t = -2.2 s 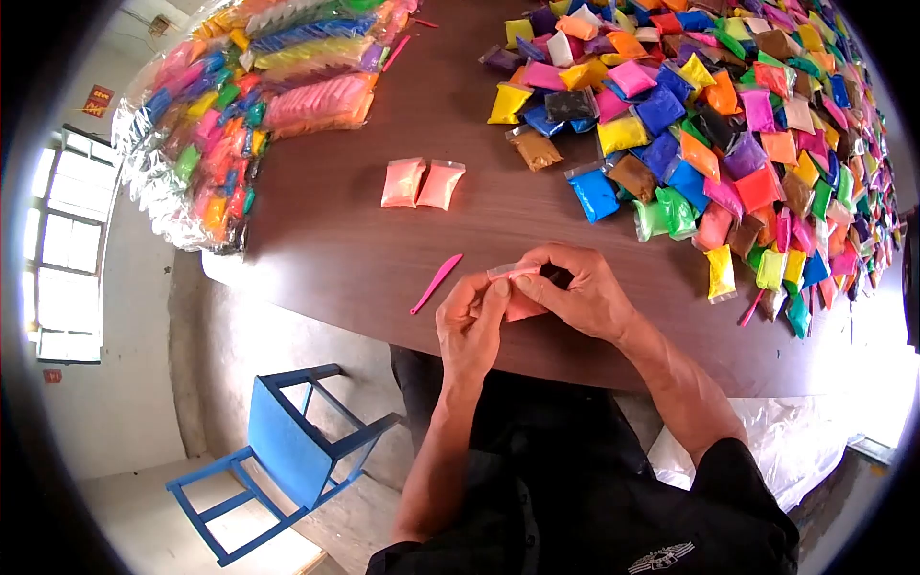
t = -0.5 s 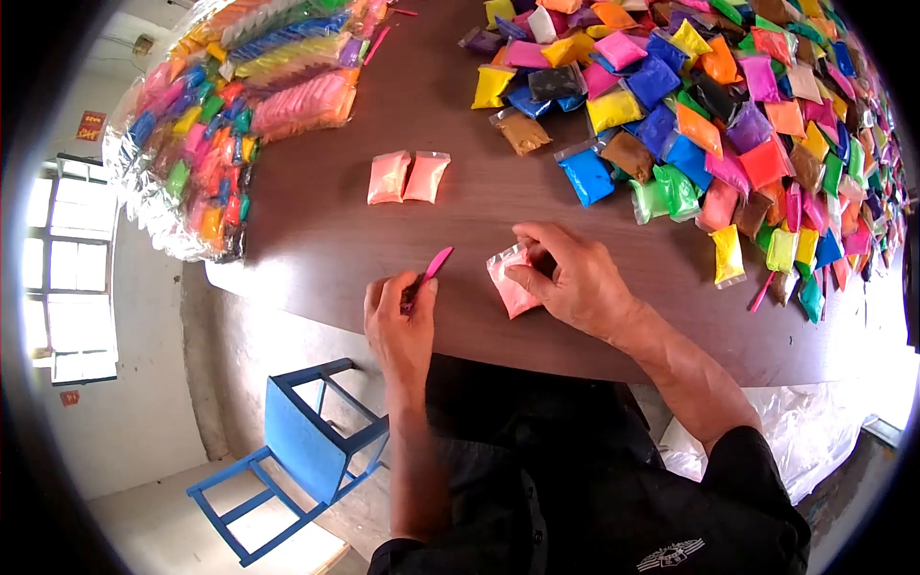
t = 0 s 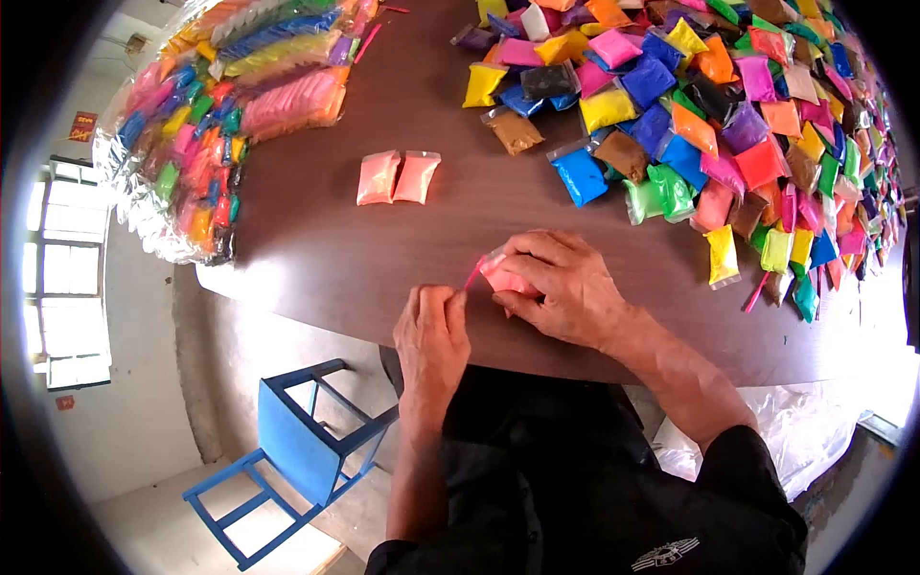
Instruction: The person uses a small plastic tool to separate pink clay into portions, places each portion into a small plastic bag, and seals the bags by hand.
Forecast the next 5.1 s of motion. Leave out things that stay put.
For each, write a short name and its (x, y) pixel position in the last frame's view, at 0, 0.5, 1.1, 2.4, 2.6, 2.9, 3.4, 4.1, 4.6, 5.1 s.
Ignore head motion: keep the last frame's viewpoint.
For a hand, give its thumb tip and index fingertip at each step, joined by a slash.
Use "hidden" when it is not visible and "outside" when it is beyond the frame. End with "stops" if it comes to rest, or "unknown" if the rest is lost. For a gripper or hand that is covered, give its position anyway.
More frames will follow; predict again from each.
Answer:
pink plastic clay knife: (466, 285) (484, 270) (475, 256) (502, 265) (481, 251) (499, 270) (496, 271) (464, 281) (467, 288) (473, 287)
left hand: (457, 295)/(449, 296) (477, 281)/(474, 280) (467, 267)/(459, 274) (492, 272)/(486, 273) (473, 262)/(469, 264) (488, 284)/(482, 283) (481, 284)/(477, 288) (457, 291)/(451, 295) (462, 301)/(454, 305) (466, 297)/(458, 301)
right hand: (507, 296)/(512, 276) (510, 283)/(513, 269) (510, 278)/(510, 268) (528, 269)/(526, 263) (529, 266)/(525, 259) (528, 263)/(525, 257) (522, 266)/(525, 262) (518, 268)/(524, 267) (519, 272)/(523, 268) (516, 280)/(533, 275)

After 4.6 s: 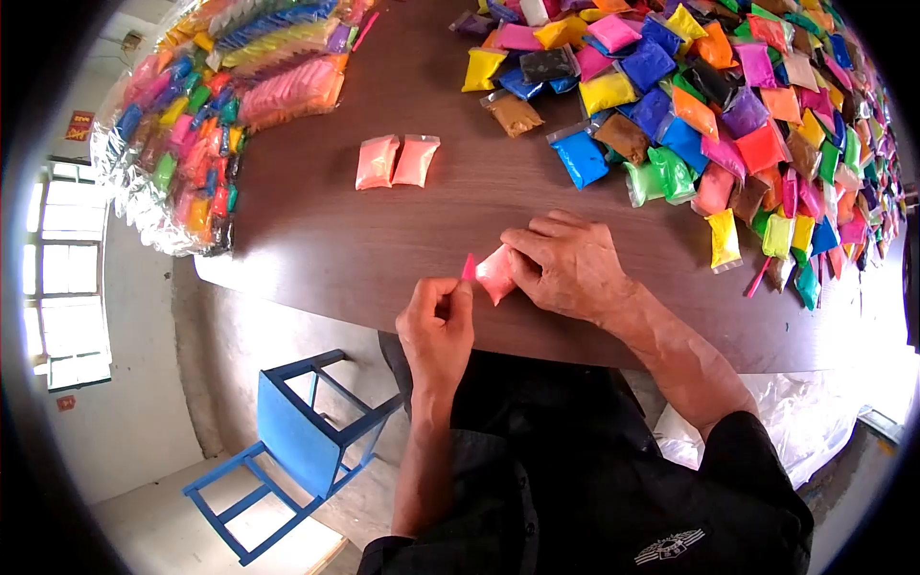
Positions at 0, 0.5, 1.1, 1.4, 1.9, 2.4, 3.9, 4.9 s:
pink plastic clay knife: (467, 270) (473, 269) (446, 260) (479, 263) (474, 254) (474, 248) (469, 268) (467, 268)
small bag of pink clay: (496, 272) (490, 266) (483, 264) (480, 261) (479, 258) (479, 258) (478, 265) (465, 267)
left hand: (461, 284)/(454, 288) (466, 280)/(458, 283) (441, 273)/(436, 277) (468, 275)/(463, 274) (464, 266)/(458, 263) (462, 257)/(457, 258) (463, 281)/(459, 286) (458, 279)/(454, 282)
right hand: (519, 254)/(524, 249) (516, 261)/(534, 256) (512, 274)/(502, 267) (501, 289)/(498, 271) (498, 290)/(494, 277) (500, 289)/(493, 272) (498, 276)/(497, 260) (504, 283)/(490, 269)

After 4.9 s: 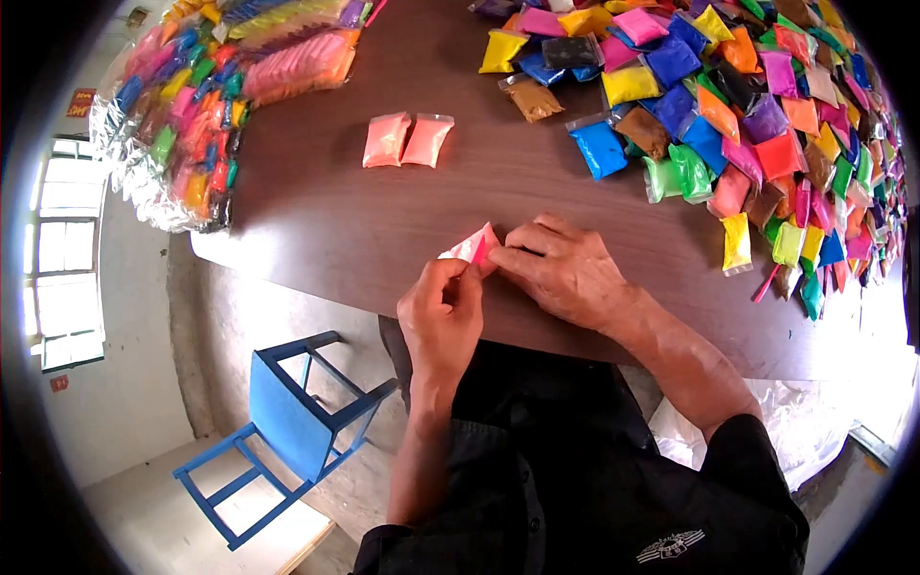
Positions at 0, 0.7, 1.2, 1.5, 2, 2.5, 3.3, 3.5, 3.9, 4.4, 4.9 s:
pink plastic clay knife: (477, 254) (457, 241) (447, 261) (469, 267) (372, 240) (365, 241) stops
small bag of pink clay: (476, 253) (479, 255) (476, 259) (474, 261) (456, 263) (455, 263) (469, 266) (448, 200) (424, 138) stops
left hand: (468, 266)/(463, 268) (448, 254)/(446, 256) (440, 272)/(435, 279) (458, 279)/(450, 285) (372, 252)/(368, 258) (368, 250)/(360, 258) (365, 253)/(357, 260) (363, 253)/(357, 260) (363, 254)/(356, 259) (362, 253)/(357, 259) (368, 251)/(362, 254)
right hand: (516, 272)/(502, 257) (517, 280)/(515, 275) (515, 282)/(513, 277) (507, 279)/(507, 269) (493, 301)/(472, 267) (478, 325)/(464, 268) (468, 269)/(486, 253) (445, 206)/(467, 199) (419, 135)/(439, 136) (420, 137)/(443, 141) (663, 223)/(682, 208)

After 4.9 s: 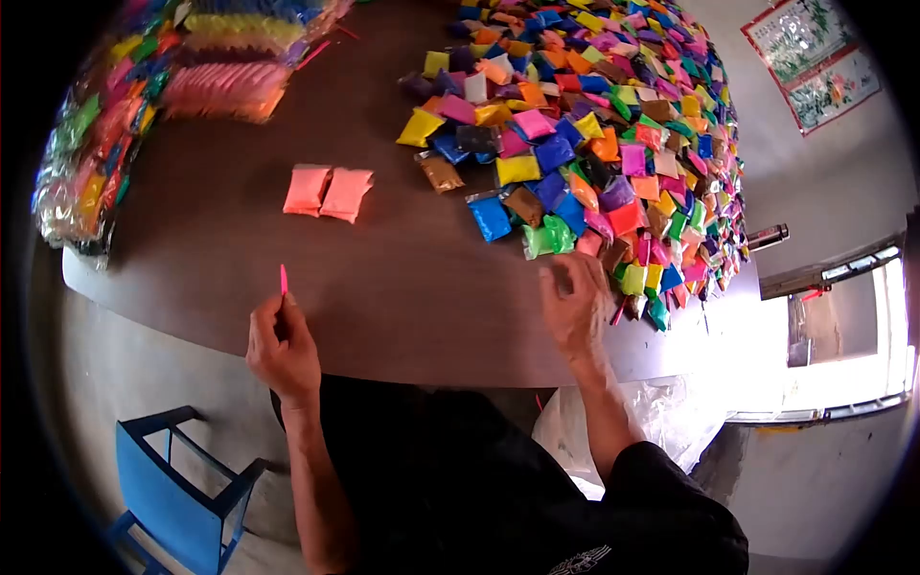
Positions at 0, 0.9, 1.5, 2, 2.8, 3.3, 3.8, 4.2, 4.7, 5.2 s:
pink plastic clay knife: (283, 283) (308, 294) (311, 312) stops
small bag of pink clay: (588, 246) (501, 307) (421, 301) (427, 300) (419, 297) (422, 287) (410, 283) (418, 288) (424, 283) (414, 278)
left hand: (287, 297)/(282, 300) (311, 305)/(302, 303) (413, 310)/(398, 297) (426, 295)/(415, 288) (418, 289)/(417, 303) (424, 297)/(416, 303) (413, 304)/(407, 306) (415, 297)/(409, 298) (429, 301)/(421, 302) (423, 297)/(413, 303)
right hand: (545, 271)/(559, 259) (531, 301)/(520, 293) (435, 269)/(423, 262) (438, 293)/(430, 282) (438, 296)/(428, 281) (438, 287)/(430, 277) stops

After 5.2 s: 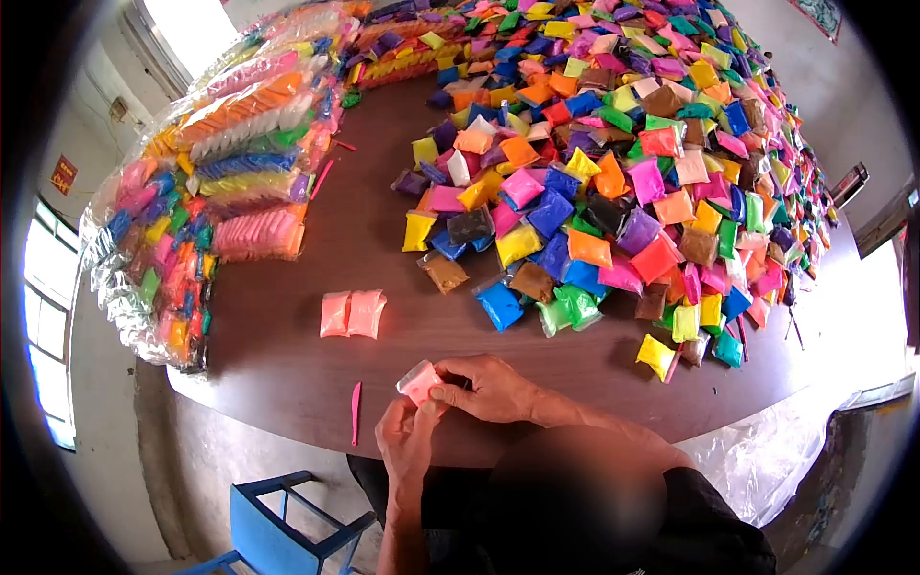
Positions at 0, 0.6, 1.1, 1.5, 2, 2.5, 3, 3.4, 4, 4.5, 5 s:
small bag of pink clay: (421, 384) (420, 384) (420, 389) (426, 395) (429, 389) (435, 400) (428, 393) (419, 387) (421, 381) (427, 381) (426, 394)

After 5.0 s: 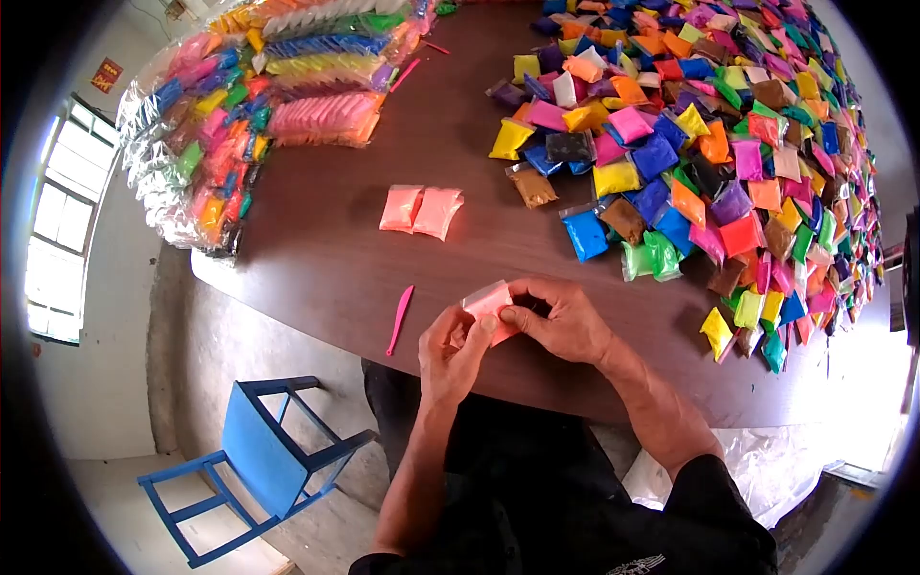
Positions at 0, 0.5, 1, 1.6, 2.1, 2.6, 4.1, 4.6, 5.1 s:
small bag of pink clay: (492, 310) (495, 318) (500, 309) (501, 304) (494, 304) (494, 309) (502, 324) (500, 336) (494, 334)
right hand: (504, 314)/(500, 297) (503, 313)/(498, 300) (507, 305)/(503, 299) (508, 302)/(505, 292) (506, 310)/(498, 288) (504, 308)/(499, 294) (508, 313)/(501, 306) (509, 320)/(506, 315) (498, 321)/(502, 317)

